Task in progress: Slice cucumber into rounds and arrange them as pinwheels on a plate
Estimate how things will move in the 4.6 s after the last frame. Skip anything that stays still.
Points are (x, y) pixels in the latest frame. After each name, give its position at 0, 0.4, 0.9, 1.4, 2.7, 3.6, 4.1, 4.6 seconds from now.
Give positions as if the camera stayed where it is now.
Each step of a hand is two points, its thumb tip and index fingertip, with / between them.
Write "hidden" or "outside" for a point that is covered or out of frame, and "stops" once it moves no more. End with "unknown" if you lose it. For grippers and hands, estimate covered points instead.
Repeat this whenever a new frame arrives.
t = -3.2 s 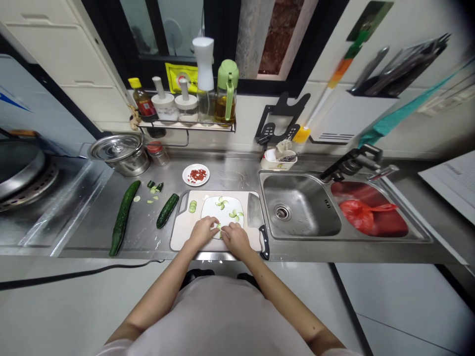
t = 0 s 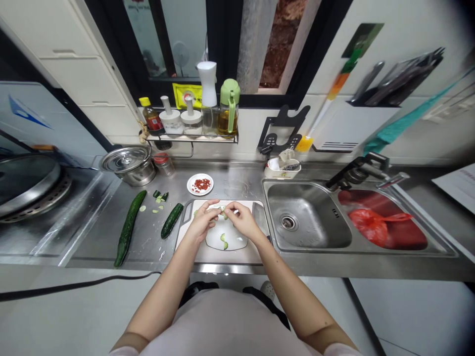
thin cucumber slice: (222, 211) (223, 211) (222, 209) (223, 220) (223, 238) stops
left hand: (222, 210)/(219, 201) (223, 209)/(219, 199) (223, 211)/(221, 204) (220, 222)/(220, 219) (218, 239)/(220, 241) (221, 238)/(219, 240) stops
right hand: (226, 209)/(225, 213) (225, 210)/(226, 211) (224, 213)/(226, 215) (224, 224)/(227, 225) (228, 237)/(226, 238) (231, 237)/(231, 238) (231, 237)/(232, 237) (233, 233)/(235, 236)

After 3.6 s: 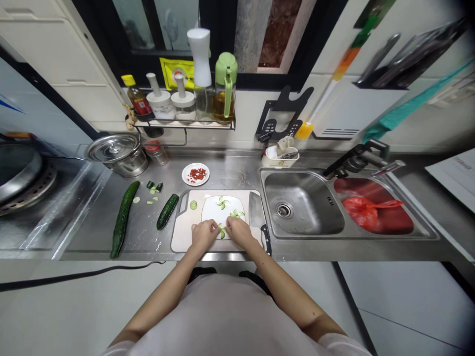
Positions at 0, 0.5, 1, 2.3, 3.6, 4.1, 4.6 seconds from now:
thin cucumber slice: (194, 205) (194, 205) (194, 205) hidden (214, 193) (211, 194) (209, 207)
right hand: (228, 226)/(228, 227) (228, 227)/(229, 227) (230, 223)/(232, 225) (239, 219)/(241, 223) (218, 198)/(217, 201) (216, 199)/(216, 204) (213, 212)/(211, 215)

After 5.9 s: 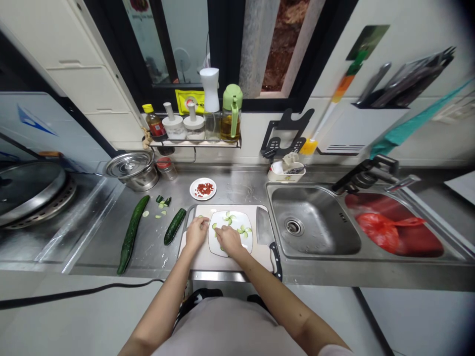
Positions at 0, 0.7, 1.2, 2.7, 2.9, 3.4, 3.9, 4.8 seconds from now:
thin cucumber slice: hidden (200, 219) (200, 220) (217, 220) (218, 221) (217, 220) (214, 215) (215, 225)
left hand: (207, 224)/(210, 221) (212, 227)/(214, 223) (202, 225)/(203, 220) (219, 220)/(214, 212) (218, 219)/(213, 211) (218, 217)/(215, 209) (219, 219)/(215, 208) (213, 226)/(211, 224)
right hand: (218, 233)/(217, 232) (218, 233)/(216, 231) (223, 231)/(221, 226) (221, 217)/(220, 219) (221, 218)/(221, 221) (221, 219)/(219, 223) (220, 219)/(220, 222) (221, 224)/(219, 225)

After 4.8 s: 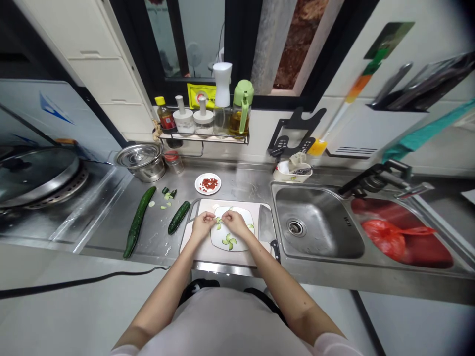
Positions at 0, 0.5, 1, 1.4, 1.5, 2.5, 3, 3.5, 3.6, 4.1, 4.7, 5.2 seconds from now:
left hand: (216, 220)/(214, 217) (215, 223)/(215, 220) (215, 223)/(215, 221) (214, 222)/(215, 220) (214, 223)/(215, 220) (213, 223)/(215, 220) (214, 223)/(215, 221) (199, 216)/(198, 216) (197, 218)/(197, 218) (201, 202)/(201, 205) (206, 184)/(205, 183) (208, 181)/(207, 182)
right hand: (224, 218)/(222, 219) (223, 220)/(221, 220) (224, 219)/(221, 220) (223, 218)/(221, 220) (223, 219)/(221, 220) (224, 219)/(222, 220) (223, 221)/(221, 223) (266, 218)/(263, 217) (269, 224)/(267, 224) (260, 226)/(260, 231) (264, 229)/(263, 232) (261, 227)/(260, 230)

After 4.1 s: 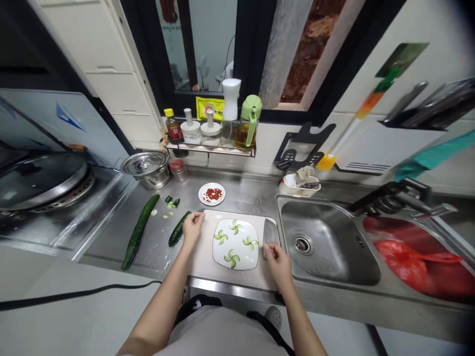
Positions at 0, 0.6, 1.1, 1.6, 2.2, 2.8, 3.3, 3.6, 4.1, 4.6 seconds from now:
small red chili piece: hidden (209, 194) (207, 194) (227, 210) (231, 217) (233, 224) stops
left hand: (203, 214)/(203, 217) (209, 194)/(209, 193) (211, 191)/(210, 192) (227, 209)/(227, 210) (227, 215)/(229, 218) (231, 226)/(233, 226) (231, 226)/(233, 225) (232, 226)/(233, 226) (232, 226)/(233, 225) (220, 223)/(222, 222)
right hand: (265, 245)/(264, 249) (269, 248)/(267, 250) (265, 245)/(264, 247) (242, 216)/(237, 215) (235, 218)/(233, 220) (239, 226)/(238, 228) (237, 226)/(237, 228) (238, 226)/(238, 227) (239, 226)/(239, 227) (257, 224)/(256, 227)

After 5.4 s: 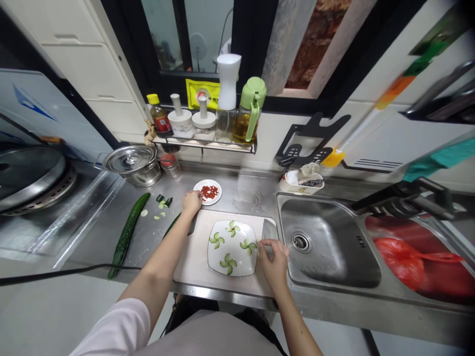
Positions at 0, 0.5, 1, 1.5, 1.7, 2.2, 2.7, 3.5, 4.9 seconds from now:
small red chili piece: hidden (203, 194) (211, 205) (243, 252) (244, 254) (236, 242) (244, 242) (247, 245) (247, 247)
left hand: (201, 197)/(202, 196) (203, 196)/(203, 196) (216, 206)/(214, 204) (245, 253)/(240, 249) (246, 256)/(241, 250) (239, 246)/(236, 241) (241, 245)/(243, 241) (244, 245)/(246, 243) (231, 234)/(230, 233)
right hand: (261, 243)/(260, 246) (262, 243)/(260, 246) (258, 245)/(257, 248) (245, 257)/(243, 257) (246, 257)/(244, 258) (257, 249)/(254, 253) (251, 247)/(250, 249) (250, 247)/(250, 249) (258, 249)/(255, 251)

